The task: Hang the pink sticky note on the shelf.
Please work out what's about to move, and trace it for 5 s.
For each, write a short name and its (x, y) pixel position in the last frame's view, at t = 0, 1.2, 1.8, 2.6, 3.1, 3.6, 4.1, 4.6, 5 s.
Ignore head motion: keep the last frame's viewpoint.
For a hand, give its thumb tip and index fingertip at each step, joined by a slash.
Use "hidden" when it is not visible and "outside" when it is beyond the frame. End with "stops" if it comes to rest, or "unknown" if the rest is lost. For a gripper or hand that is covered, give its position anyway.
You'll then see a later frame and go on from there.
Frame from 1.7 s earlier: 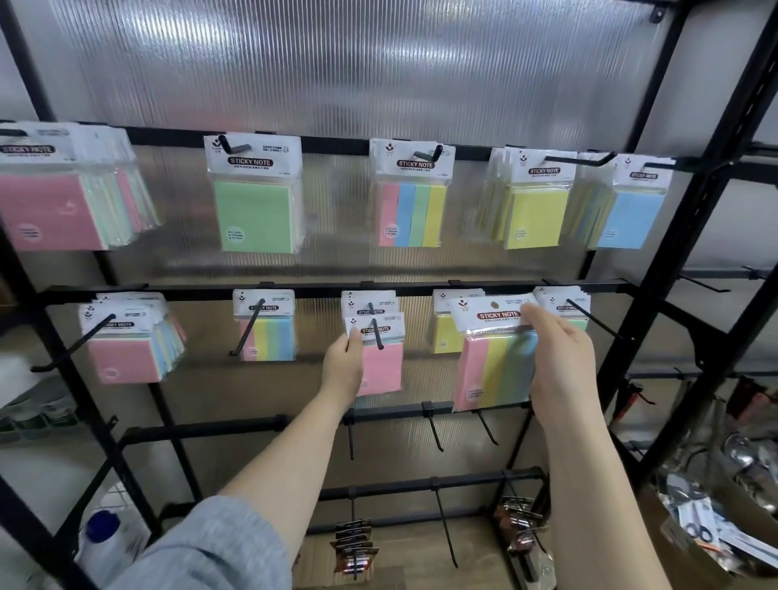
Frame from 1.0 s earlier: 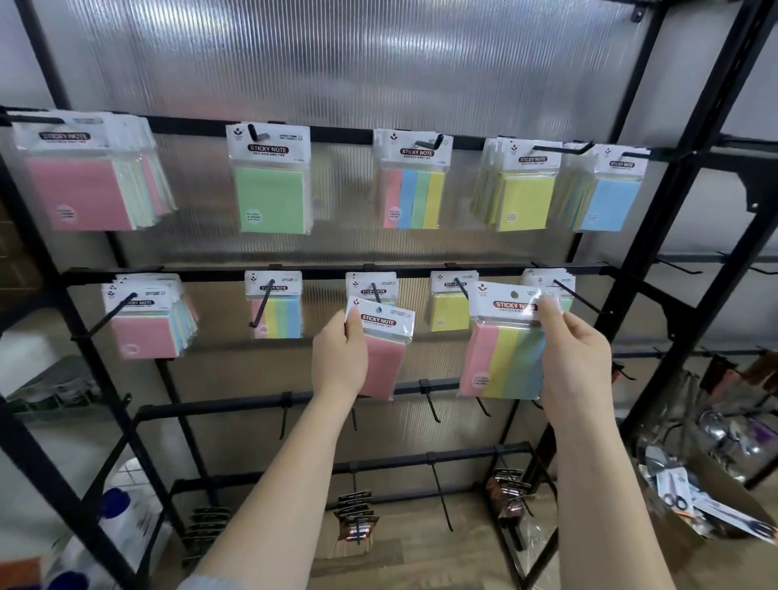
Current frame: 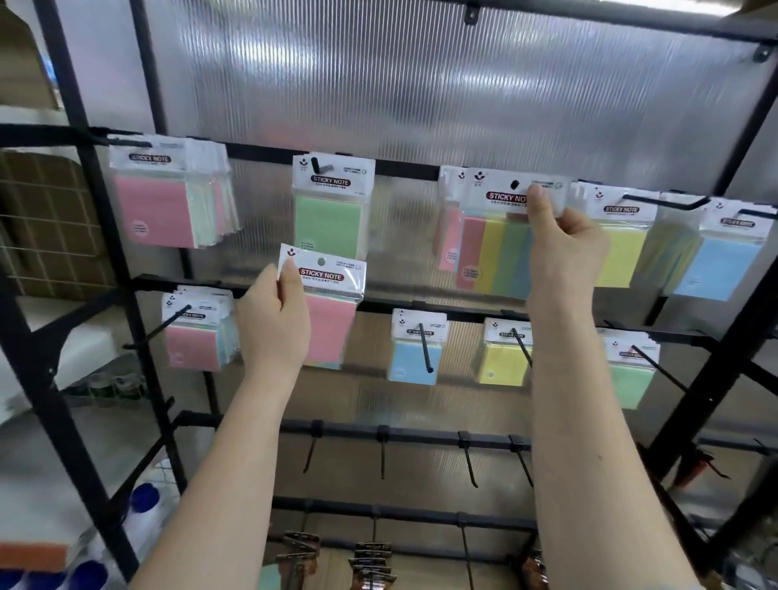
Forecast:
multicolor striped sticky note pack: (508, 236) (479, 228) (468, 226) stops
pink sticky note pack: (320, 308) (281, 262) (63, 214) (114, 192) (159, 193) (151, 192) stops
multicolor striped sticky note pack: (318, 334) (318, 334) (318, 334) (318, 334) (318, 334) (318, 334) (318, 336) (307, 352) (297, 382)
left hand: (288, 261)/(286, 304) (249, 221)/(253, 263) (27, 155)/(37, 200) (87, 136)/(90, 171) (133, 144)/(131, 157) (108, 224)/(112, 224) (113, 260)/(115, 258) (125, 274)/(132, 271) (130, 300)/(141, 296)
right hand: (531, 184)/(527, 220) (496, 221)/(511, 219) (322, 311)/(308, 319) (320, 299)/(312, 307) (332, 307)/(321, 313) (334, 327)/(341, 322) (334, 327)/(350, 327) (326, 327)/(312, 348) (325, 345)/(317, 368)

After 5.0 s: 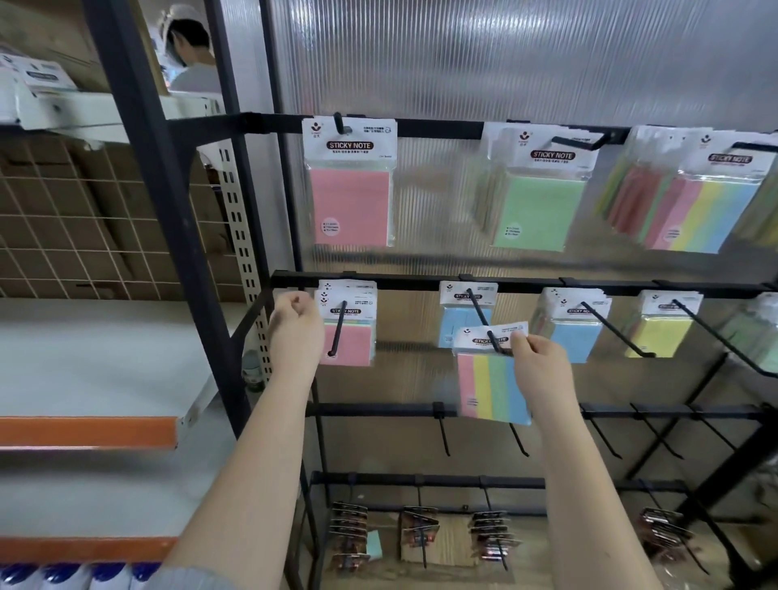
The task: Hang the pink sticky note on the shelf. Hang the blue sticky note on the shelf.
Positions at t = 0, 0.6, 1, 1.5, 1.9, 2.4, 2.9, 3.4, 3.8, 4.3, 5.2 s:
multicolor striped sticky note pack: (494, 375) (517, 383) (520, 376) (525, 372) (523, 381) (506, 397) (505, 394) (519, 371) (515, 355) (521, 353) (537, 349)
pink sticky note pack: (346, 327) (347, 329) (355, 331) (351, 332) (351, 344) (336, 398) (316, 353) (331, 202) (343, 184) (348, 180) (351, 184)
left hand: (298, 301)/(304, 296) (315, 318)/(319, 313) (333, 327)/(330, 334) (333, 336)/(328, 335) (331, 323)/(344, 332) (308, 357)/(320, 386) (288, 305)/(302, 326) (297, 146)/(302, 198) (310, 123)/(320, 168) (312, 120)/(324, 167) (334, 124)/(322, 148)
right hand: (517, 335)/(527, 360) (549, 320)/(560, 363) (551, 315)/(569, 355) (557, 314)/(572, 353) (555, 319)/(572, 361) (546, 330)/(558, 381) (554, 326)/(559, 390) (566, 303)/(576, 367) (561, 290)/(574, 346) (564, 288)/(580, 342) (583, 286)/(602, 341)

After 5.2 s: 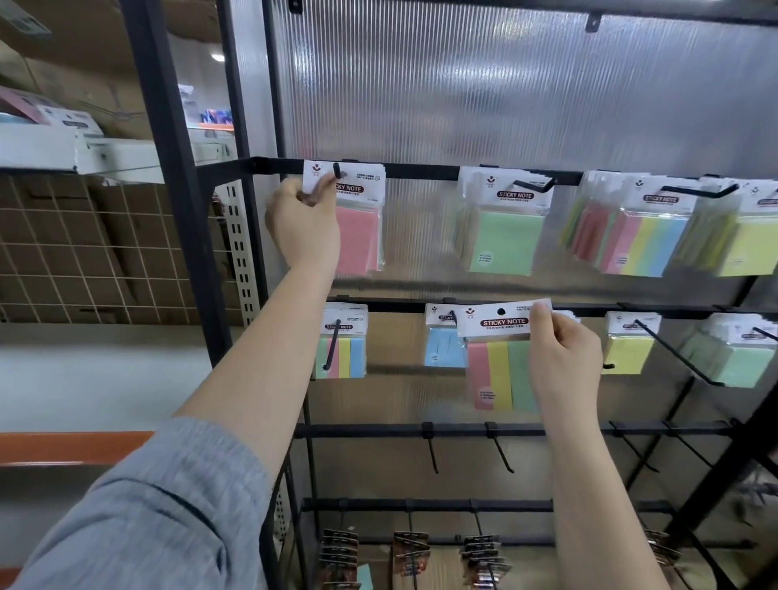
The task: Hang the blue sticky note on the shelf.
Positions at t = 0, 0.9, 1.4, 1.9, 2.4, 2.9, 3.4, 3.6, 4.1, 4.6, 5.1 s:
multicolor striped sticky note pack: (504, 358) (633, 384) (737, 344) (758, 260) (730, 232) (732, 240) (670, 231) (655, 229) stops
left hand: (332, 170)/(321, 189) (411, 308)/(425, 310) (492, 311)/(497, 314) (506, 321)/(513, 317) (486, 312)/(494, 312) (478, 304)/(484, 305) (480, 305)/(488, 306) (480, 305)/(486, 305) (476, 313)/(478, 311) (465, 323)/(470, 321) (460, 332)/(463, 328)
right hand: (540, 303)/(555, 349) (660, 335)/(682, 399) (762, 289)/(739, 330) (770, 208)/(777, 241) (747, 180)/outside (738, 192)/outside (689, 187)/(709, 216) (681, 183)/(683, 191) (690, 281)/(668, 282) (572, 340)/(557, 335) (565, 341)/(556, 353)

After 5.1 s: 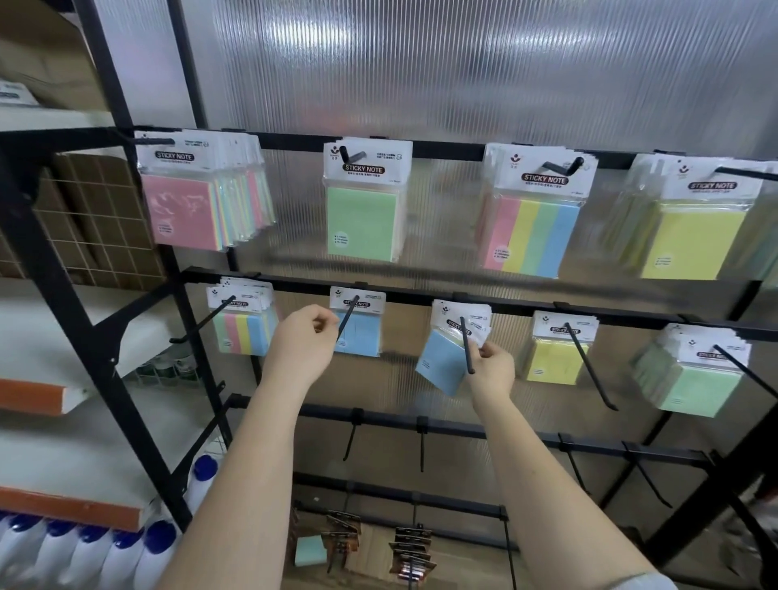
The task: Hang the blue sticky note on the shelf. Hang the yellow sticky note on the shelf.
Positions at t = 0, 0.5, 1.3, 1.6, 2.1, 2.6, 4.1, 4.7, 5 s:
blue sticky note pack: (453, 350) (464, 387) (480, 386) (468, 385) (471, 392) (500, 418) outside outside outside
blue sticky note strips pack: (359, 324) (359, 324) (359, 324) (354, 324) (358, 334) (337, 372) (469, 449) outside outside
left hand: (325, 317)/(336, 314) (333, 322)/(343, 317) (323, 328)/(321, 328) (330, 328)/(332, 333) (344, 309)/(356, 324) (311, 329)/(319, 351) (462, 358)/(455, 402) (704, 411)/(707, 469) (738, 393)/(747, 452)
right hand: (472, 339)/(466, 351) (492, 356)/(473, 373) (513, 328)/(512, 366) (499, 331)/(495, 365) (503, 343)/(503, 374) (532, 361)/(536, 399) outside outside outside

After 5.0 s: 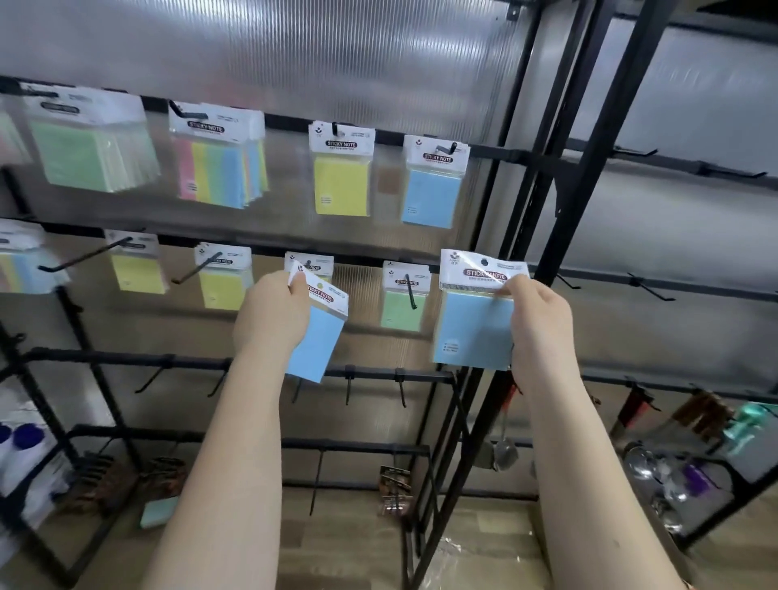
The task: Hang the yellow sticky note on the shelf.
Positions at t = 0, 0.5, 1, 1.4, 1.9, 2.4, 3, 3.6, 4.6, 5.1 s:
blue sticky note pack: (479, 313) (458, 218) (451, 191) (442, 191) (436, 186) (435, 187) (435, 187) hidden hidden hidden
blue sticky note strips pack: (312, 326) (306, 281) (318, 256) (321, 252) (331, 249) (354, 244) (413, 218) (443, 188) (436, 185) (435, 185)
left hand: (292, 269)/(291, 304) (286, 232)/(282, 261) (301, 209)/(293, 242) (301, 208)/(296, 239) (313, 205)/(308, 238) (344, 196)/(337, 228) (408, 168)/(400, 200) (439, 138)/(424, 174) (429, 145)/(414, 146) (361, 188)/(372, 200)
right hand: (508, 286)/(495, 300) (477, 177)/(468, 195) (471, 149)/(462, 170) (458, 152)/(453, 174) (451, 151)/(468, 156) (470, 225)/(458, 234) (446, 299)/(450, 287) (444, 305)/(452, 289) (438, 298)/(444, 283) (445, 299)/(449, 285)

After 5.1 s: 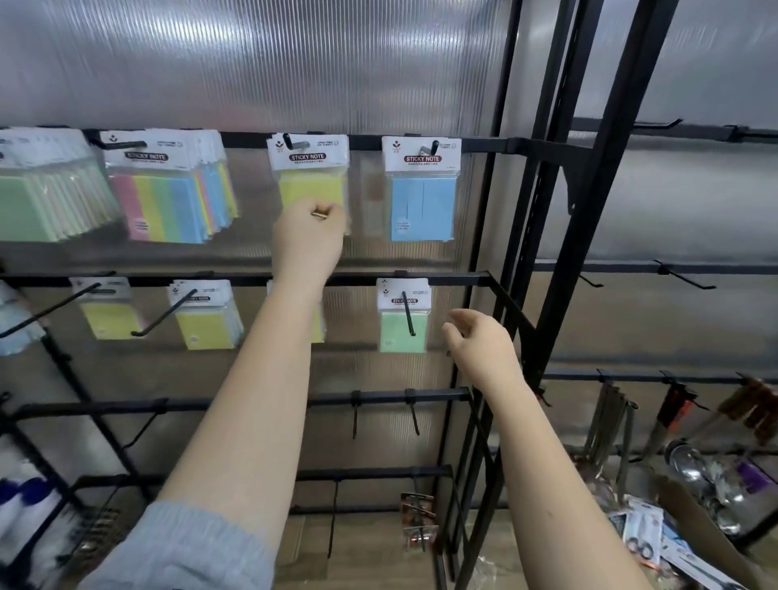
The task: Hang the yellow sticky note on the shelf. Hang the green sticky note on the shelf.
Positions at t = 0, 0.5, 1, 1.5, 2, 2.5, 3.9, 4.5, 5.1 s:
yellow sticky note pack: (287, 306) (287, 306) (287, 306) (280, 309) (277, 313) (269, 334) (263, 357) (257, 282) (259, 183)
yellow sticky note pack: (203, 316) (203, 316) (203, 316) (203, 316) (203, 316) (203, 316) (142, 375) (162, 312) (177, 282)
left hand: (333, 206)/(347, 218) (207, 271)/(222, 277) (142, 276)/(155, 283) (147, 282)/(160, 288) (146, 288)/(156, 293) (167, 298)/(164, 308) (100, 331)/(106, 358) (120, 255)/(126, 287) (144, 222)/(138, 257)
right hand: (448, 322)/(451, 303) (385, 318)/(384, 300) (314, 306)/(333, 296) (315, 303)/(312, 313) (306, 299)/(304, 305) (306, 306)/(298, 325) (304, 301)/(301, 325) (306, 235)/(300, 258) (307, 132)/(308, 162)

